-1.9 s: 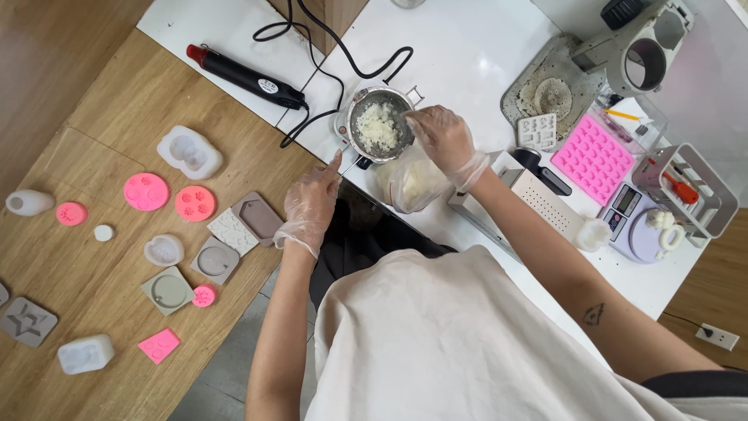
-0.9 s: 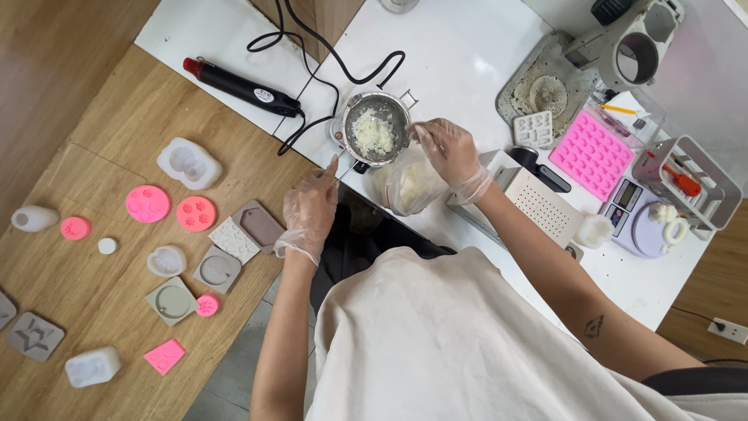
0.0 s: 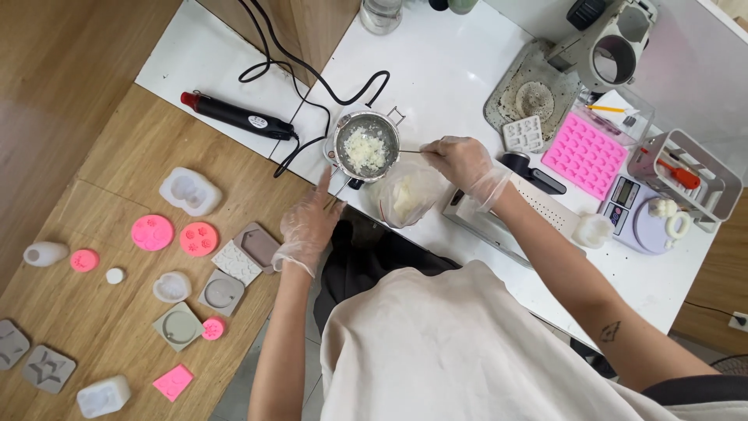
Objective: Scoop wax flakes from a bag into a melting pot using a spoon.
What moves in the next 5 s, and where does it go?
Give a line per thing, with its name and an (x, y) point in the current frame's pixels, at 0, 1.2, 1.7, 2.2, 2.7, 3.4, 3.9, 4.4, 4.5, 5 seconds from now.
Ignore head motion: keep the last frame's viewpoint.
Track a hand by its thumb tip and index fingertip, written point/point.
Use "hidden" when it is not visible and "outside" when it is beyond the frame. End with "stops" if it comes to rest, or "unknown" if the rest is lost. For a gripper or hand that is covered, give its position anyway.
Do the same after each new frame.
small gold spoon: (416, 152) (423, 150) (422, 145) (421, 143) (418, 143) (414, 140) (413, 135) (422, 141) (426, 143) (442, 132)
right hand: (426, 157)/(426, 151) (446, 153)/(432, 143) (449, 149)/(433, 142) (450, 146)/(432, 140) (443, 149)/(430, 139) (434, 150)/(421, 151) (427, 141)/(424, 133) (437, 148)/(436, 143) (442, 149)/(440, 144) (456, 138)/(454, 135)

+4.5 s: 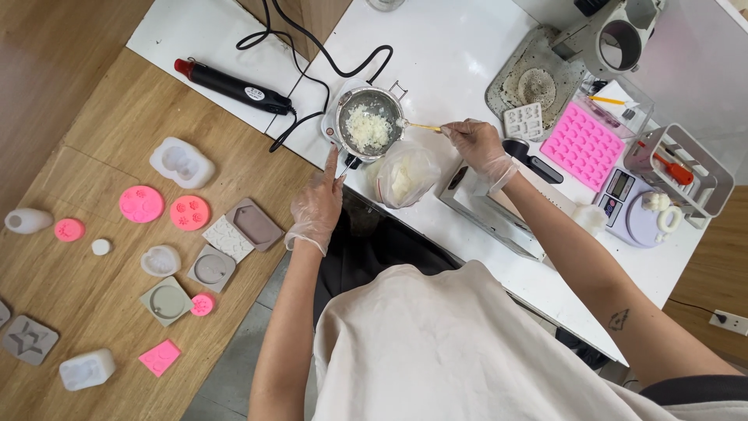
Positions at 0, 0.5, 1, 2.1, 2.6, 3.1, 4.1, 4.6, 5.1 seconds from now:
small gold spoon: (428, 126) (446, 115) (415, 119) (423, 125) (426, 127) (422, 115) (412, 115) (414, 109) (422, 131)
right hand: (444, 133)/(442, 128) (461, 121)/(458, 118) (436, 127)/(420, 117) (450, 132)/(428, 121) (451, 121)/(432, 123) (452, 111)/(440, 108) (415, 113)/(417, 110) (425, 96)/(429, 105) (437, 134)/(440, 136)

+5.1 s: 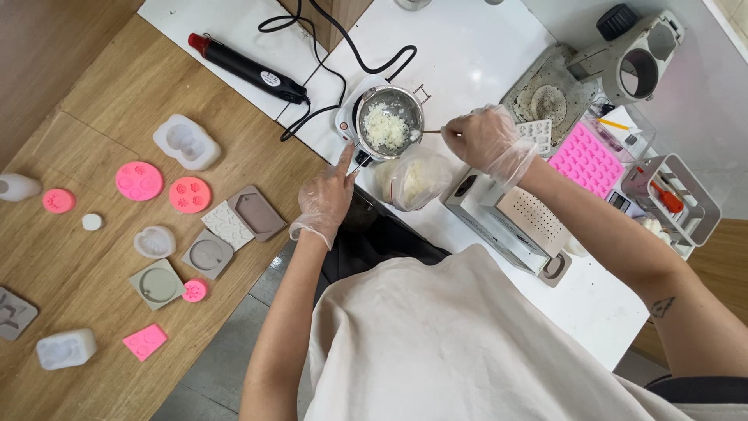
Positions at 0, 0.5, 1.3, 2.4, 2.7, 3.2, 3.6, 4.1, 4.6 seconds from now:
small gold spoon: (437, 131) (431, 122) (429, 136) (423, 181) (426, 188) stops
left hand: (356, 174)/(354, 139) (355, 175)/(353, 140) (351, 176)/(349, 144) (397, 198)/(405, 183) (400, 215)/(399, 196) (412, 221)/(404, 187) (409, 220)/(396, 189) (415, 212)/(396, 179) (411, 220)/(399, 178)
right hand: (452, 135)/(454, 138) (451, 135)/(447, 125) (442, 144)/(436, 145) (428, 191)/(434, 186) (434, 188)/(433, 185) (416, 193)/(417, 190) (435, 184)/(433, 186) (430, 197)/(429, 190) (437, 189)/(440, 193)

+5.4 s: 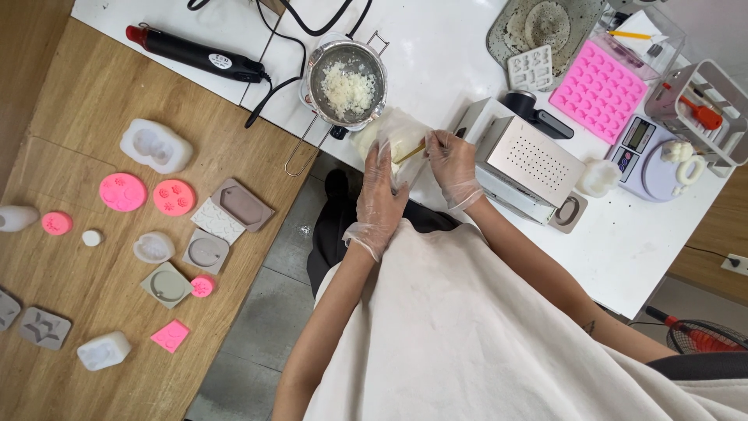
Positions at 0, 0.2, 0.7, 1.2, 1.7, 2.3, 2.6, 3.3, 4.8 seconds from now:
small gold spoon: (414, 152) (414, 151) (418, 145) (419, 149) (421, 146) (432, 136) (397, 78) (416, 141) (433, 102)
left hand: (405, 184)/(387, 141) (404, 185)/(387, 141) (405, 180)/(383, 139) (412, 177)/(388, 138) (407, 179)/(386, 136) (388, 167)/(365, 130) (389, 175)/(371, 133) (395, 178)/(382, 132) (384, 173)/(370, 128)
right hand: (429, 137)/(423, 146) (433, 136)/(425, 139) (433, 140)/(433, 145) (435, 136)/(431, 140) (447, 132)/(436, 141) (476, 109)/(461, 122) (432, 66)/(418, 75) (427, 145)/(429, 147) (477, 64)/(463, 81)

